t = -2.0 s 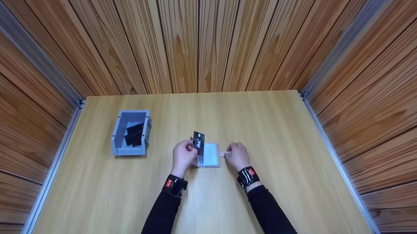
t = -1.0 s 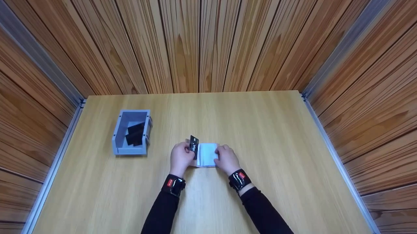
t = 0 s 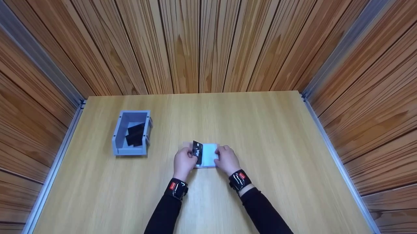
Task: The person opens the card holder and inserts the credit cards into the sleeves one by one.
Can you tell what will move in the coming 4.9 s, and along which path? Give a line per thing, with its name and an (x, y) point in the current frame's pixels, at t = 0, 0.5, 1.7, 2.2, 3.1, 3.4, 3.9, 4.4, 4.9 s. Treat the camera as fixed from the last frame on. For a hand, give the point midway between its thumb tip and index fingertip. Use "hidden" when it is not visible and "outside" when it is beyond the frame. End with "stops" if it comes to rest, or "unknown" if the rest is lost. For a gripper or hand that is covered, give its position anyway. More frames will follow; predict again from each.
black VIP credit card: (197, 152) (198, 154) (206, 153) (209, 154) stops
left hand: (197, 156) (198, 156) (203, 155) stops
right hand: (219, 157) (219, 157) (220, 156) (220, 156) (220, 152) (220, 147) stops

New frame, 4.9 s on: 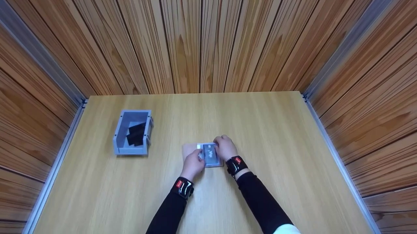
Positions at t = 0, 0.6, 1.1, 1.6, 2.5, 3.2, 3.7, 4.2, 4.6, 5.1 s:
black VIP credit card: (210, 154) (210, 153) (210, 153) (207, 153) hidden (195, 154) (196, 154) (194, 154) stops
left hand: (205, 156) (205, 156) (205, 155) (205, 156) (200, 156) (195, 153) (194, 153) (192, 150) (188, 148) (187, 152)
right hand: (218, 145) (218, 143) (216, 141) (211, 139) (203, 142) (207, 147) (214, 154) stops

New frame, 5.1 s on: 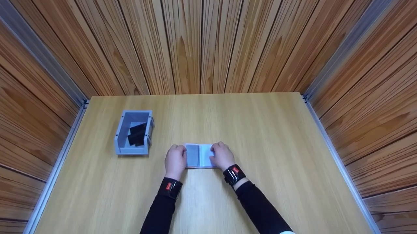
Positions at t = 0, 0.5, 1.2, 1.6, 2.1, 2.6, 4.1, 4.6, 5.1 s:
left hand: (188, 152) (187, 155) (187, 156) (187, 155) (184, 142) (150, 125) (140, 134) stops

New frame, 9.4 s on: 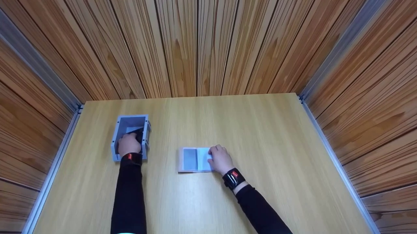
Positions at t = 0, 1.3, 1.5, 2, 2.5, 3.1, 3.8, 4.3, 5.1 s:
black credit card: hidden hidden hidden hidden hidden (136, 122) (150, 117) (167, 127) (195, 143)
left hand: (139, 139) (139, 137) (138, 138) (138, 137) (137, 136) (134, 124) (149, 116) (166, 125) (194, 141)
right hand: (212, 157) (212, 158) (212, 158) (212, 158) (212, 157) (212, 158) (212, 158) (213, 157) (208, 148)

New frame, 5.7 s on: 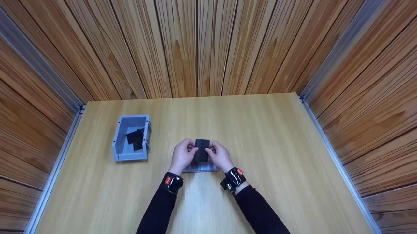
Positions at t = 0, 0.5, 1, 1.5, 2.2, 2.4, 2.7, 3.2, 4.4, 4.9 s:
black credit card: (202, 150) (206, 151) (205, 156) (203, 158) (201, 157) (202, 157) (202, 157) (201, 157) (194, 158) (191, 159)
left hand: (199, 148) (188, 150) (185, 154) stops
right hand: (210, 149) (214, 151) (212, 153) (210, 154) (208, 154) (209, 154) (209, 154) (208, 154) (203, 153) (200, 154)

